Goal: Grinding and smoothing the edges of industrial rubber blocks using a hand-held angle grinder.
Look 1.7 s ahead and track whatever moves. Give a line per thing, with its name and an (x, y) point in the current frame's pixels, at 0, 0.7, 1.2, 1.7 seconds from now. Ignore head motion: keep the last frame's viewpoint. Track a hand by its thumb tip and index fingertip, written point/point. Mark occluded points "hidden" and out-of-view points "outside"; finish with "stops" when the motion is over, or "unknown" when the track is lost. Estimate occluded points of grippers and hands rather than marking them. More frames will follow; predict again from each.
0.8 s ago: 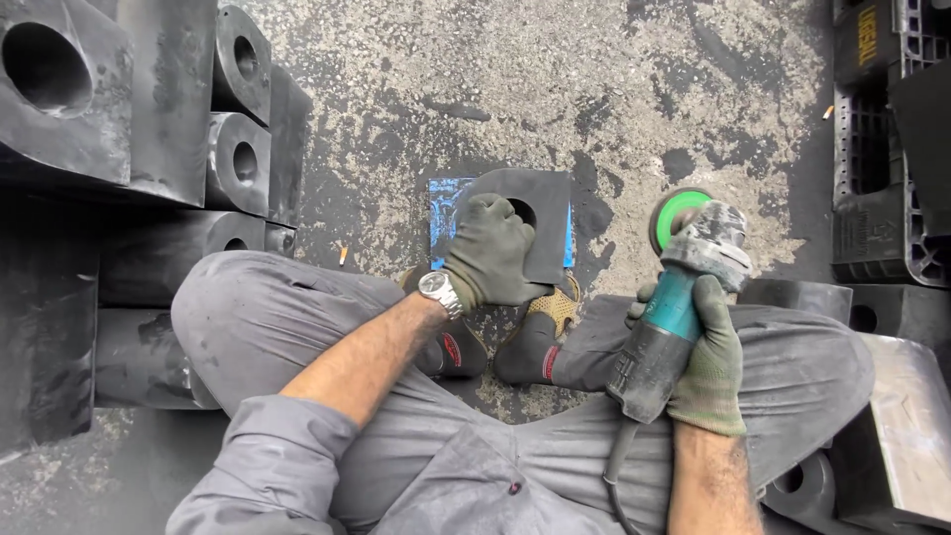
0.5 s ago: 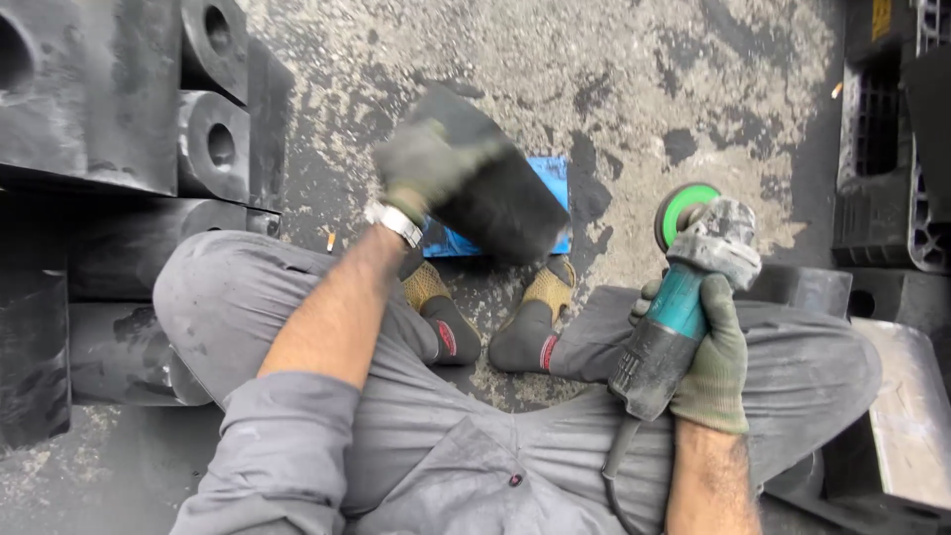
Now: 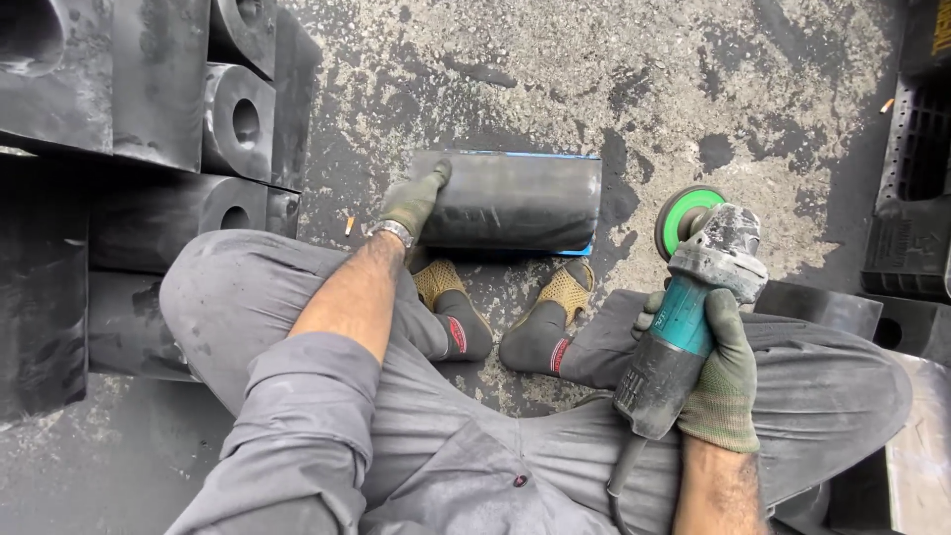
black rubber block with a hole: (507, 201) (542, 182) stops
teal angle grinder with green disc: (688, 312) (582, 261) (452, 205) (451, 207)
left hand: (450, 161)/(421, 193) (493, 234)/(501, 242) (431, 207)/(450, 223) (429, 205)/(441, 231)
right hand: (729, 298)/(676, 280) (581, 240)/(566, 231) (433, 180)/(432, 186) (433, 178)/(434, 189)

